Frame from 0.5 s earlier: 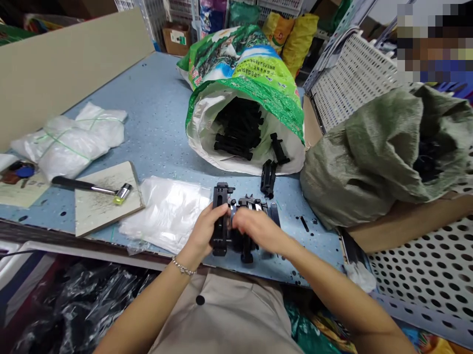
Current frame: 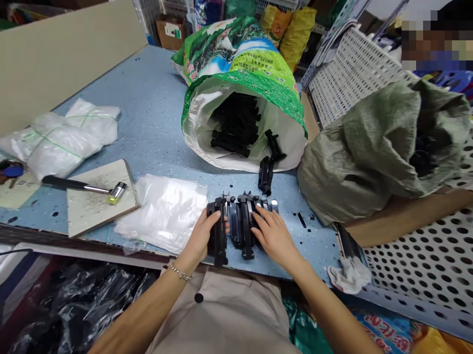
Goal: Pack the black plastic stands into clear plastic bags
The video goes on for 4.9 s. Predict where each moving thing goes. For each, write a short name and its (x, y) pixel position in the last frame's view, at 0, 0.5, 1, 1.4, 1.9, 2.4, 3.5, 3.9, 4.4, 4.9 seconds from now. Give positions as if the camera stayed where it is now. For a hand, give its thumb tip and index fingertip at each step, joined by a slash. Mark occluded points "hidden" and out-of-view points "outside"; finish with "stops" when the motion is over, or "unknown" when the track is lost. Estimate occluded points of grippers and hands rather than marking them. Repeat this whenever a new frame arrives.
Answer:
bunch of black plastic stands: (218, 231) (210, 274) (210, 199) (192, 183) (180, 185) (173, 187) (173, 210) hidden hidden hidden
bunch of black plastic stands: (240, 224) (240, 224) (240, 224) (240, 224) (240, 224) (240, 224) (240, 224) (240, 224) (231, 217) (217, 220)
clear plastic bag: hidden hidden (173, 210) (162, 210) (158, 210) (160, 209) (170, 206) hidden hidden hidden
left hand: (223, 212)/(221, 211) (232, 245)/(238, 258) (176, 203)/(171, 209) (172, 200)/(170, 207) (148, 209)/(162, 207) (149, 209)/(156, 207) (167, 249)/(181, 217) (74, 308)/(85, 298) (188, 210)/(183, 209) (173, 212)/(166, 214)
right hand: (254, 228)/(250, 215) (238, 267)/(223, 244) (214, 217)/(213, 214) (197, 196)/(188, 198) (185, 194)/(184, 197) (179, 197)/(176, 199) (184, 217)/(181, 232) (173, 266)/(166, 251) (237, 203)/(224, 198) (231, 227)/(232, 213)

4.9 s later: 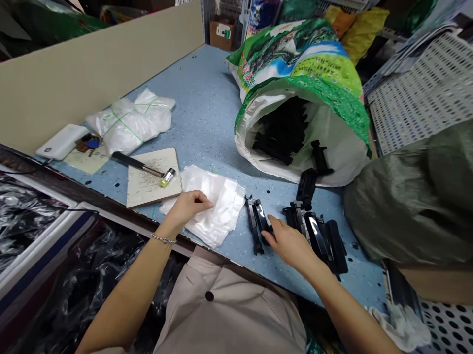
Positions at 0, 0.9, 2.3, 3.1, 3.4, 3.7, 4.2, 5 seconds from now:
bunch of black plastic stands: (258, 224) (238, 220) (261, 230) (231, 219) (218, 206) (194, 220) hidden hidden
bunch of black plastic stands: (305, 228) (305, 228) (305, 228) (305, 228) (305, 228) (305, 228) (307, 234) (279, 229)
clear plastic bag: (211, 202) (208, 202) (210, 201) (209, 202) (217, 204) (192, 216) hidden hidden
left hand: (215, 205)/(207, 206) (207, 201)/(202, 202) (218, 204)/(218, 208) (199, 205)/(212, 191) (228, 251)/(249, 228) (213, 262)/(227, 238) unknown
right hand: (265, 233)/(267, 219) (245, 228)/(243, 229) (266, 253)/(253, 253) (238, 222)/(232, 228) (229, 225)/(231, 211) (216, 257)/(208, 239) (303, 228)/(302, 222) (285, 239)/(281, 227)

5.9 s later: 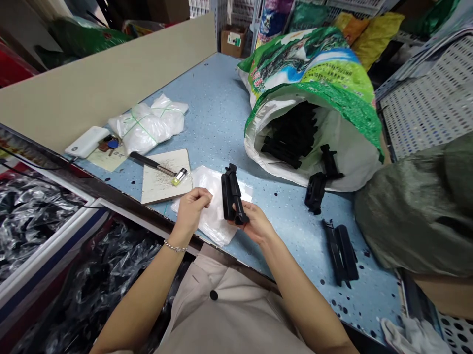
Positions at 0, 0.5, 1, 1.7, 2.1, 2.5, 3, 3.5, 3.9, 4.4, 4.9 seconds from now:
bunch of black plastic stands: (233, 195) (236, 196) (233, 214) (227, 203) hidden hidden hidden hidden hidden hidden hidden
bunch of black plastic stands: (341, 253) (341, 253) (341, 253) (341, 253) (342, 254) (306, 238) (282, 233) (265, 218) (262, 221) (250, 221) (253, 219)
clear plastic bag: (214, 203) (213, 203) (221, 209) (225, 200) hidden hidden hidden hidden hidden hidden hidden
left hand: (211, 197)/(209, 202) (203, 201)/(209, 202) (214, 222)/(229, 207) (230, 256)/(251, 234) (150, 250)/(155, 251) (230, 209)/(229, 212) (229, 211)/(226, 210) (225, 208)/(222, 211) (224, 208)/(215, 212) (225, 207)/(219, 212) (225, 206)/(221, 212)
right hand: (233, 206)/(231, 207) (235, 206)/(233, 207) (232, 220)/(227, 218) (228, 229)/(226, 222) (335, 231)/(343, 223) (305, 250)/(289, 246) (281, 250)/(288, 228) (268, 238)/(268, 217) (266, 241)/(271, 218) (256, 239)/(259, 213) (256, 239)/(257, 213)

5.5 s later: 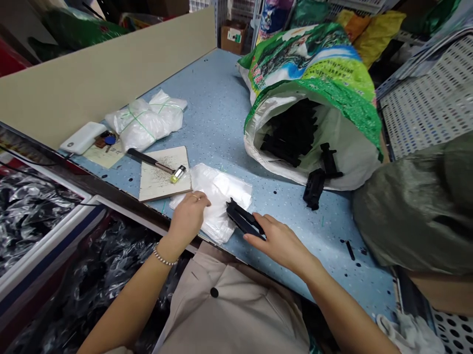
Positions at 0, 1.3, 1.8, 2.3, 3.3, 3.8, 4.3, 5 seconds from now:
bunch of black plastic stands: (245, 220) (217, 212) hidden hidden hidden hidden hidden hidden
black plastic stand: (314, 189) (314, 189) (314, 189) (316, 186) (288, 226) (319, 246) stops
black plastic stand: (330, 161) (330, 161) (330, 161) (330, 161) (330, 161) (329, 160) (291, 215) (275, 222)
left hand: (200, 207)/(211, 207) (217, 251)/(239, 228) unknown
right hand: (248, 235)/(250, 217) (229, 221)/(226, 214) (178, 270)/(172, 247) (309, 195)/(315, 186) (276, 247)/(272, 248) (329, 166)/(329, 161) (302, 202)/(296, 198) (284, 185)/(281, 190)

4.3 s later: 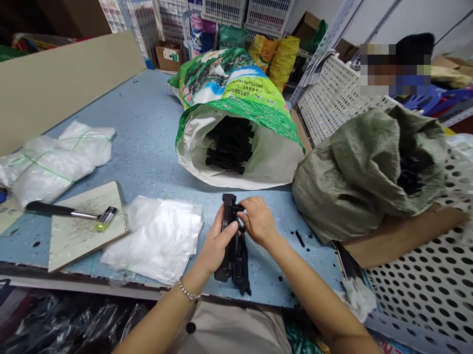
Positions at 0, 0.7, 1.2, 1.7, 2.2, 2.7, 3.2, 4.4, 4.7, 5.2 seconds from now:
black plastic stand: (227, 234) (219, 243) (265, 239) stops
black plastic stand: (225, 162) (225, 162) (216, 184) (212, 242) (207, 236) (243, 240) stops
black plastic stand: hidden hidden hidden hidden hidden (228, 161) (220, 227) (233, 231) stops
black plastic stand: hidden hidden hidden hidden hidden hidden hidden (227, 178) (217, 232) (212, 242)
right hand: (239, 215)/(238, 211) (227, 199)/(228, 203) (226, 198)/(228, 185) (227, 212)/(225, 222) (218, 201)/(218, 208) (228, 170)/(228, 168) (226, 217)/(227, 215) (238, 184)/(231, 188) (234, 219)/(232, 214) (217, 222)/(228, 224)

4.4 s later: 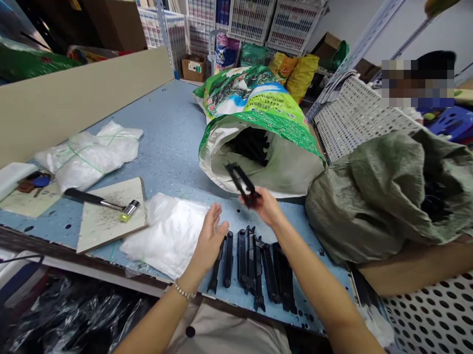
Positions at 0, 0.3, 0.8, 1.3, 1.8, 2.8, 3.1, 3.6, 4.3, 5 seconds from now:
black plastic stand: (222, 261) (222, 261) (222, 261) (222, 261) (222, 261) (222, 261) (222, 261) (222, 261) (227, 251) (190, 226)
black plastic stand: (242, 185) (233, 235) (225, 244) (205, 259) (230, 245) (191, 218) (193, 239) (167, 240) hidden hidden
left hand: (226, 223)/(218, 206) (238, 222)/(235, 204) (226, 222)/(230, 216) (220, 240)/(219, 230) (217, 237)/(217, 223) (166, 237)/(162, 236) (149, 239)/(164, 226) (165, 299)/(185, 261) (161, 258)/(167, 253) (180, 234)/(170, 237)
right hand: (253, 191)/(245, 195) (250, 224)/(247, 219) (233, 226)/(242, 230) (260, 255)/(265, 244) (234, 281)/(236, 249) (194, 235)/(192, 233) (197, 256)/(184, 254) (166, 286)/(168, 270) (238, 256)/(236, 238) (191, 235)/(191, 234)

